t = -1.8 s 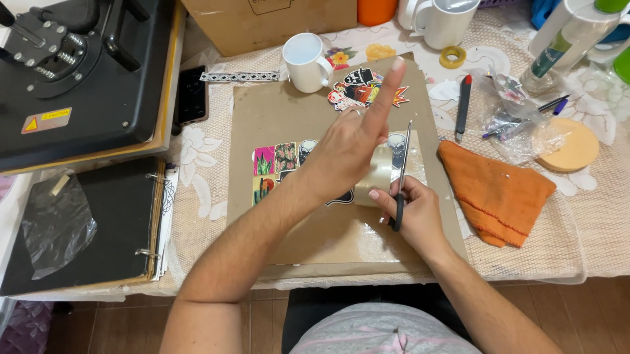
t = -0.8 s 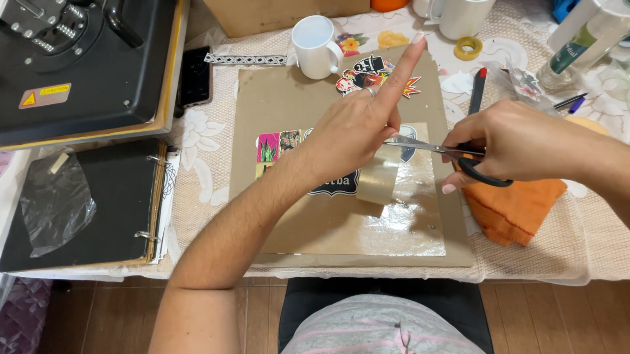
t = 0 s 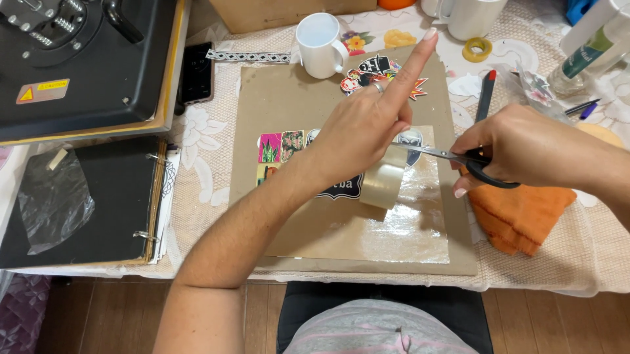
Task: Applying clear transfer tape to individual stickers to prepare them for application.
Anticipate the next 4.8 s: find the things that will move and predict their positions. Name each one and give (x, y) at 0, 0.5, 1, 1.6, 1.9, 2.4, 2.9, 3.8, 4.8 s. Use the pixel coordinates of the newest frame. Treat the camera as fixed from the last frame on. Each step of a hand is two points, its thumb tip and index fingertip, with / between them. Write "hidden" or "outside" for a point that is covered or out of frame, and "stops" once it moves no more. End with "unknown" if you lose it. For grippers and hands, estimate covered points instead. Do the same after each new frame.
black-handled scissors: (461, 158) (461, 162) (452, 163) (447, 164) (448, 164) (447, 164) (446, 161) (451, 173) (415, 82)
left hand: (396, 122)/(424, 46) (320, 53)/outside (312, 36)/(315, 10) (316, 45)/(265, 57) (316, 42)/(261, 55) (318, 42)/(274, 64) (389, 159)/(366, 86) (389, 160)/(373, 94) (392, 167)/(378, 96)
right hand: (456, 193)/(471, 173) (459, 196)/(477, 176) (456, 197)/(469, 175) (449, 195)/(477, 175) (449, 195)/(475, 177) (450, 193)/(476, 175) (454, 185)/(478, 173) (451, 193)/(466, 176) (380, 111)/(396, 102)

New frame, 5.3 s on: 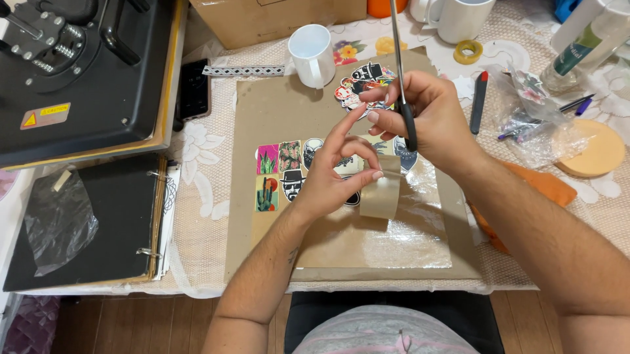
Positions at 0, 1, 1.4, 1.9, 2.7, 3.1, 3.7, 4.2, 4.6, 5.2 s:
black-handled scissors: (402, 90) (465, 135) (489, 154) (464, 157) (443, 157) (472, 186) (438, 175) (435, 176) (435, 174) (433, 168)
left hand: (382, 174)/(363, 105) (376, 170)/(377, 133) (378, 174)/(379, 176) (379, 174)/(383, 146) (386, 163)/(398, 118) (379, 162)/(388, 97) (381, 158)/(398, 96) (381, 158)/(397, 93) (386, 155)/(393, 100) (386, 171)/(384, 167)
right hand: (366, 117)/(385, 106) (437, 160)/(448, 150) (498, 179)/(503, 179) (442, 188)/(457, 179) (407, 170)/(429, 168) (467, 227)/(455, 174) (441, 210)/(446, 184) (437, 209)/(440, 181) (441, 205)/(450, 182) (448, 175)/(455, 165)

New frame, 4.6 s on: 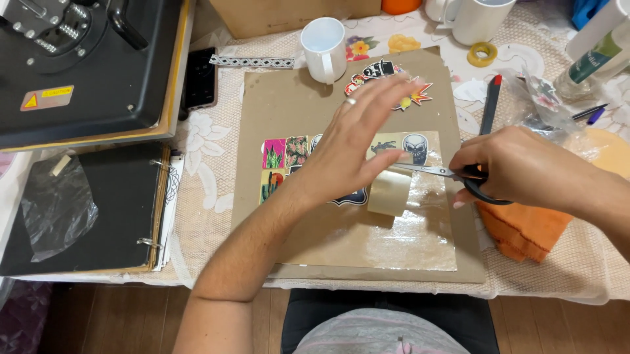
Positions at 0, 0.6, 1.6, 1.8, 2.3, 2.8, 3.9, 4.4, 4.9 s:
black-handled scissors: (451, 173) (450, 167) (512, 185) stops
wide roll of clear tape: (391, 188) (391, 186) (395, 176) (394, 177) (394, 176) (394, 178) (396, 35) (402, 24) (402, 24)
left hand: (404, 151)/(417, 94) (399, 167)/(398, 163) (401, 156)/(398, 152) (401, 157)/(398, 153) (400, 158)/(397, 153) (400, 161)/(396, 153) (345, 139)/(334, 98) (335, 83)/(432, 60) (341, 96)/(374, 37)
right hand: (454, 204)/(463, 182) (463, 174)/(471, 164) (413, 155)/(419, 147) (410, 153)/(410, 151) (408, 156)/(412, 151) (407, 159)/(422, 148) (399, 47)/(394, 45) (465, 67)/(477, 71) (495, 60)/(538, 30)

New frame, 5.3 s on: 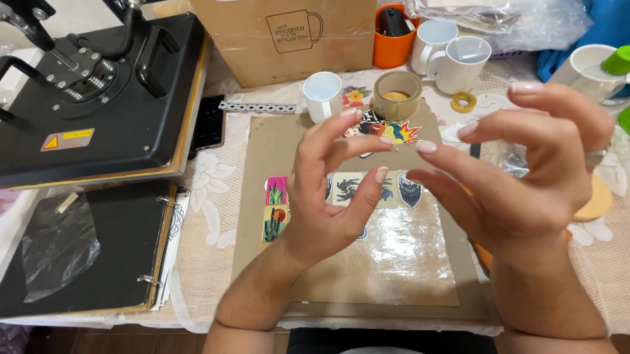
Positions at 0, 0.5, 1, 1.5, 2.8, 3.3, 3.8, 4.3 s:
small strip of clear tape: (406, 145) (409, 155) (431, 131) (419, 139) (384, 152) (389, 152) (391, 153) (380, 134)
left hand: (381, 171)/(353, 120) (383, 182)/(352, 139) (371, 184)/(359, 168) (389, 164)/(391, 164) (367, 153)/(362, 137) (366, 151)/(373, 136) (383, 162)/(379, 142) (373, 143)/(366, 134)
right hand: (415, 171)/(420, 151) (430, 159)/(414, 165) (446, 136)/(461, 130) (427, 150)/(438, 141) (414, 151)/(408, 153) (413, 151)/(416, 159) (406, 157)/(421, 148) (452, 101)/(473, 76)

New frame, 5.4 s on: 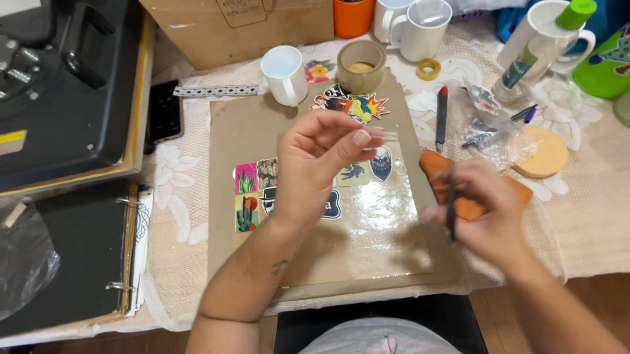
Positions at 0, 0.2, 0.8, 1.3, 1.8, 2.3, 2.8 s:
black-handled scissors: (452, 202) (397, 201) (400, 180) (404, 175) (397, 160) (396, 161) (426, 178)
small strip of clear tape: (386, 136) (394, 139) (393, 138) (396, 135) (395, 125) hidden hidden
left hand: (367, 138)/(359, 130) (376, 141)/(369, 134) (382, 141)/(378, 132) (381, 138)/(383, 124) (388, 142)/(376, 135) (360, 127)/(336, 99) (346, 257)/(339, 174)
right hand: (428, 218)/(437, 182) (368, 224)/(390, 201) (368, 191)/(386, 194) (380, 181)/(396, 192) (399, 164)/(406, 176) (390, 178)/(404, 164) (406, 140)/(401, 142)

